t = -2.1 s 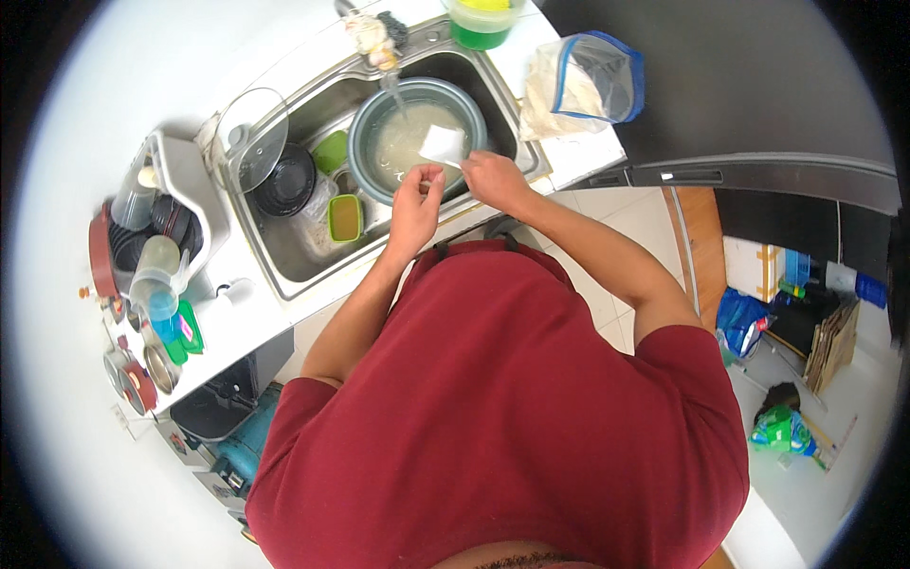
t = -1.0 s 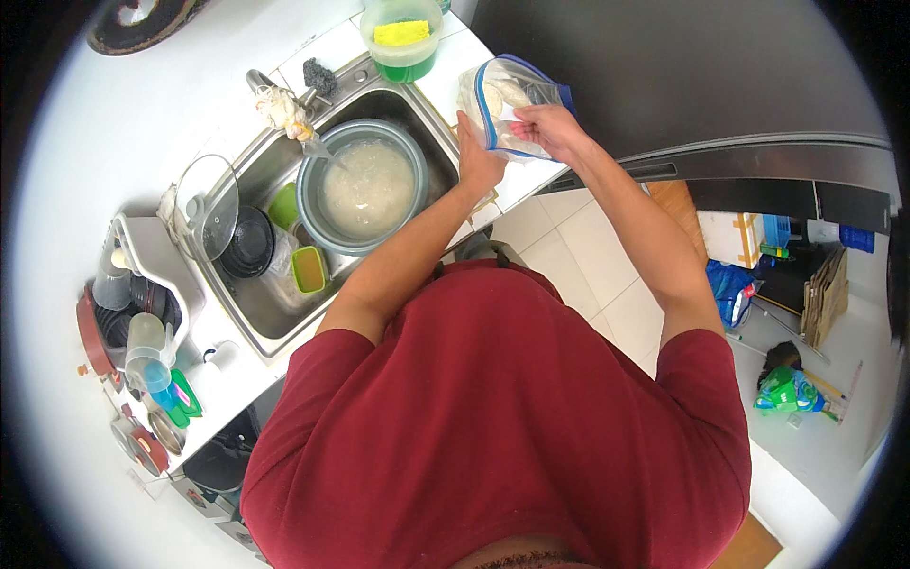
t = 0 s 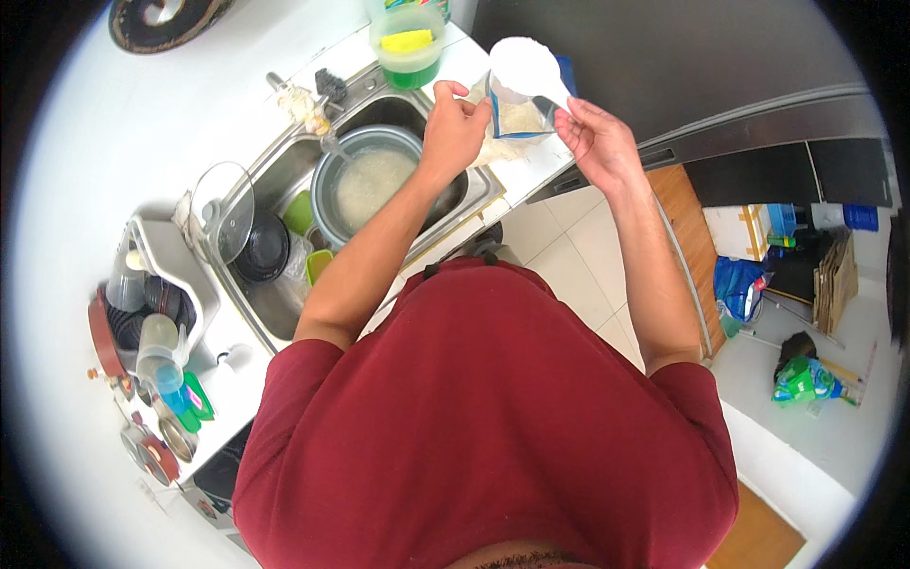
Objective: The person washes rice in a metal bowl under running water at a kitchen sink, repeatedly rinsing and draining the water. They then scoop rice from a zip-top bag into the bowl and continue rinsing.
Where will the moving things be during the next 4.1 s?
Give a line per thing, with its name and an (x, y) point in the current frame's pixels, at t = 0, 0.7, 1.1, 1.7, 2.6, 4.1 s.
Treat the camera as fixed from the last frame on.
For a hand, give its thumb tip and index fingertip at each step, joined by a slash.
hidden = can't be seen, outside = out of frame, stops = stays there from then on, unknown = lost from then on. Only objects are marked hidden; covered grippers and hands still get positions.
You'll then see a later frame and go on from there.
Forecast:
white plastic measuring cup: (525, 71) (402, 186) (407, 170) (496, 131) (494, 81) (483, 103)
left hand: (484, 107)/(462, 99) (374, 259)/(368, 258) (428, 206)/(420, 195) (540, 60)/(538, 35) (476, 50)/(471, 62) (464, 127)/(453, 107)
right hand: (574, 100)/(561, 103) (428, 204)/(430, 203) (440, 203)/(438, 199) (510, 116)/(514, 112) (507, 91)/(513, 94) (509, 113)/(505, 120)

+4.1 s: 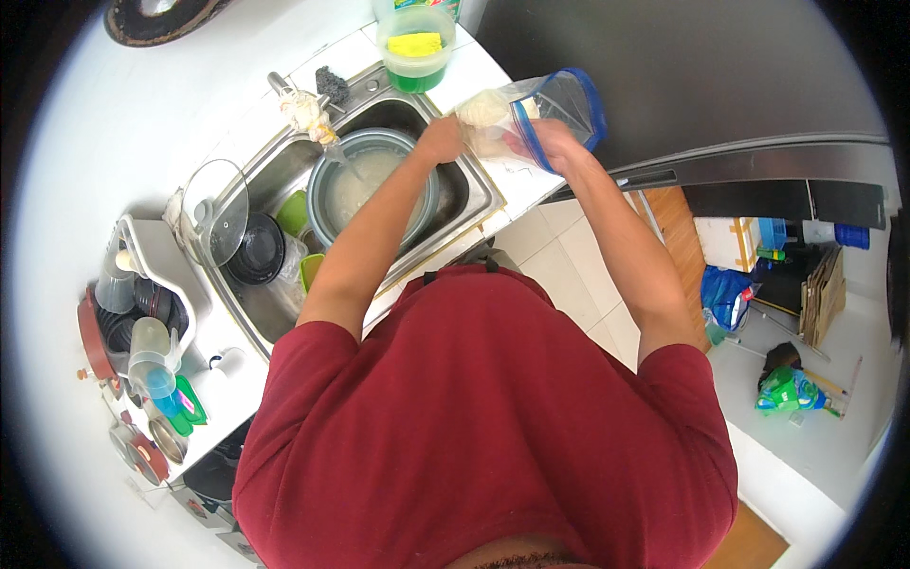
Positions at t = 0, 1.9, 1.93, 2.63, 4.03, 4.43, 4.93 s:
white plastic measuring cup: (488, 112) (405, 189) (403, 186) (516, 91) (521, 107) (521, 107) (510, 92)
clear zip-top bag with blue seal: (526, 119) (509, 98) (507, 97) (506, 115) (523, 130) (516, 133) (494, 110)
left hand: (466, 134)/(455, 112) (457, 58)/(470, 50) (456, 59)/(469, 50) (504, 59)/(503, 44) (513, 95)/(513, 73) (506, 90)/(535, 91) (461, 46)/(465, 41)
right hand: (514, 124)/(509, 130) (426, 214)/(427, 211) (428, 216)/(429, 213) (526, 96)/(530, 96) (541, 133)/(530, 134) (541, 128)/(532, 131) (561, 123)/(547, 125)

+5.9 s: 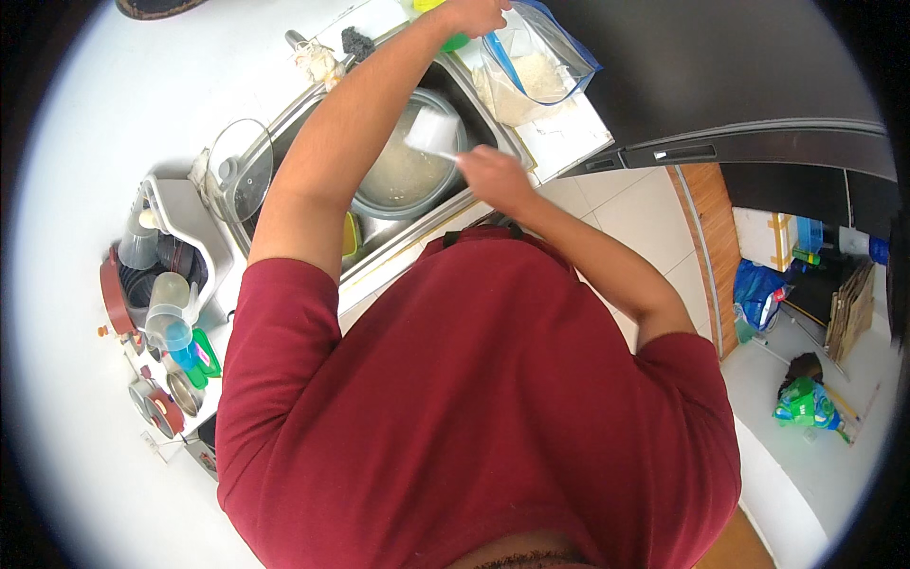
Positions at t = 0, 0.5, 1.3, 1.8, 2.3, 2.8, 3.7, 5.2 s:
white plastic measuring cup: (434, 134) (534, 56) (546, 66) (553, 72) (522, 61) (536, 56) (569, 42) (562, 46)
clear zip-top bag with blue seal: (532, 68) (533, 62) (535, 72) (555, 84) (548, 74) (546, 71) (537, 64) (533, 59)
left hand: (492, 19)/(498, 13) (490, 18)/(503, 2) (468, 100)/(470, 65) (506, 76)/(517, 48) (582, 30)/(586, 31) (568, 11)/(576, 14) outside (520, 5)/(518, 10)
right hand: (465, 168)/(464, 163) (551, 76)/(556, 75) (586, 43)/(582, 40) (559, 86)/(566, 92) (556, 85)/(548, 88) (573, 80)/(562, 83) (620, 81)/(604, 81) (576, 58)/(584, 61)

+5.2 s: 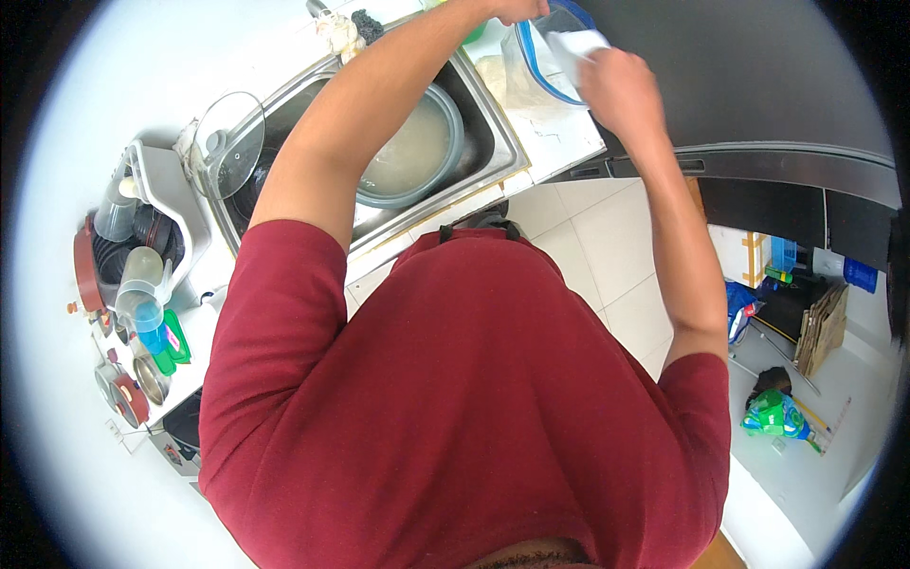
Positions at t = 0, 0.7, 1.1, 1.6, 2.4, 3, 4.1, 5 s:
white plastic measuring cup: (574, 53) hidden hidden hidden (562, 51) (603, 32) (429, 126) hidden
clear zip-top bag with blue seal: (537, 63) (567, 70) (560, 81) (564, 89) (587, 82) (533, 23) (552, 37) (562, 62)
left hand: (533, 10)/(531, 14) (499, 93)/(499, 64) (566, 30)/(582, 17) (640, 50)/(634, 49) (632, 33)/(629, 40) outside outside outside
right hand: (587, 66)/(593, 69) (562, 46)/(568, 45) (567, 93)/(567, 94) (533, 75)/(523, 77) (568, 57)/(560, 55) (655, 70)/(632, 67) (456, 157)/(454, 150) (551, 52)/(557, 55)

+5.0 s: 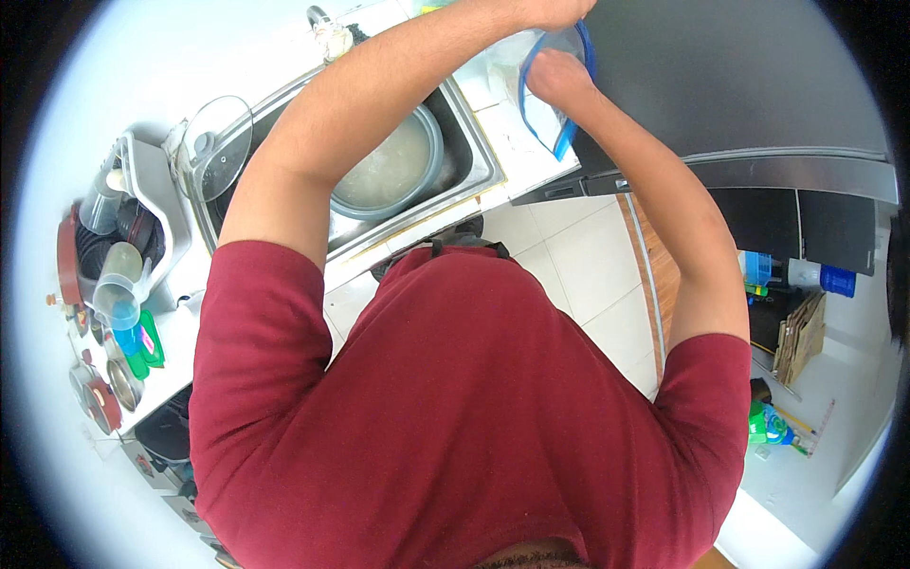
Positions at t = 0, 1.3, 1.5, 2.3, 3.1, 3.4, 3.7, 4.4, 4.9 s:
white plastic measuring cup: hidden hidden hidden (480, 97) (519, 77) (531, 66) hidden hidden hidden
clear zip-top bag with blue seal: (540, 80) (593, 56) (541, 31) (511, 96) (552, 91) (560, 94) (580, 89) (546, 74) (522, 80)
left hand: (572, 8)/(568, 10) outside (692, 37)/(689, 26) (618, 118)/(615, 117) (564, 32)/(564, 28) (562, 37)/(573, 21) (549, 74)/(547, 23) (524, 34)/(521, 1) (483, 32)/(479, 23)
right hand: (530, 71)/(535, 75) (562, 62)/(565, 57) (519, 55)/(518, 55) (502, 108)/(493, 111) (539, 86)/(532, 89) (548, 80)/(539, 81) (536, 74)/(528, 76) (523, 63)/(516, 66) (506, 82)/(508, 84)

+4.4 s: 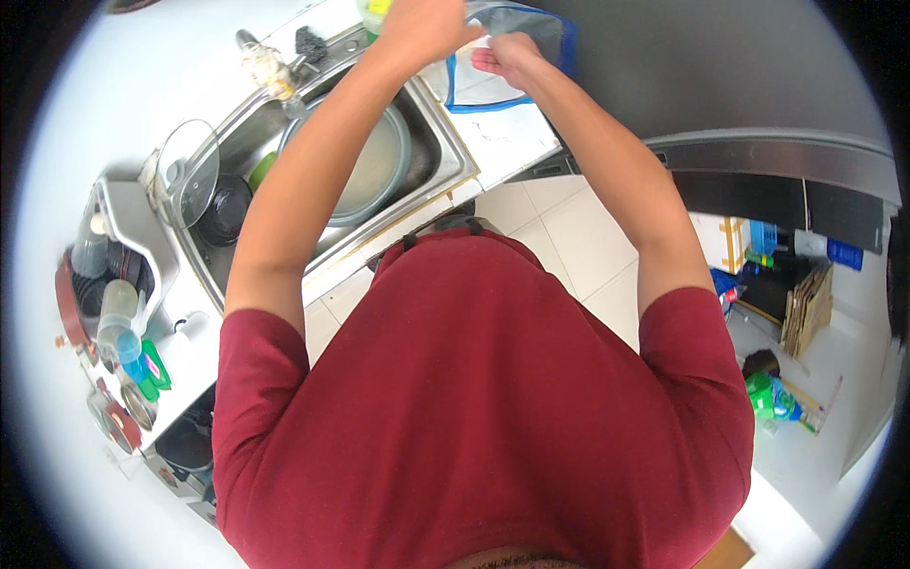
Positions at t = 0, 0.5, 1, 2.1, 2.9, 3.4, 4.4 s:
white plastic measuring cup: hidden hidden (403, 36) (486, 147) (441, 128) (380, 127) (393, 100)
clear zip-top bag with blue seal: (505, 57) (483, 63) (479, 63) (493, 165) (360, 251) (281, 368) (230, 318)
left hand: (475, 14)/outside (431, 18)/(428, 8) (581, 37)/(583, 34) (491, 81)/(475, 67) (303, 301)/(292, 311) (262, 430)/(266, 443) (191, 394)/(199, 414)
right hand: (488, 41)/(483, 45) (474, 63)/(477, 64) (419, 65)/(417, 62) (560, 171)/(539, 173) (532, 115)/(516, 128) (408, 146)/(400, 138) (436, 98)/(425, 105)

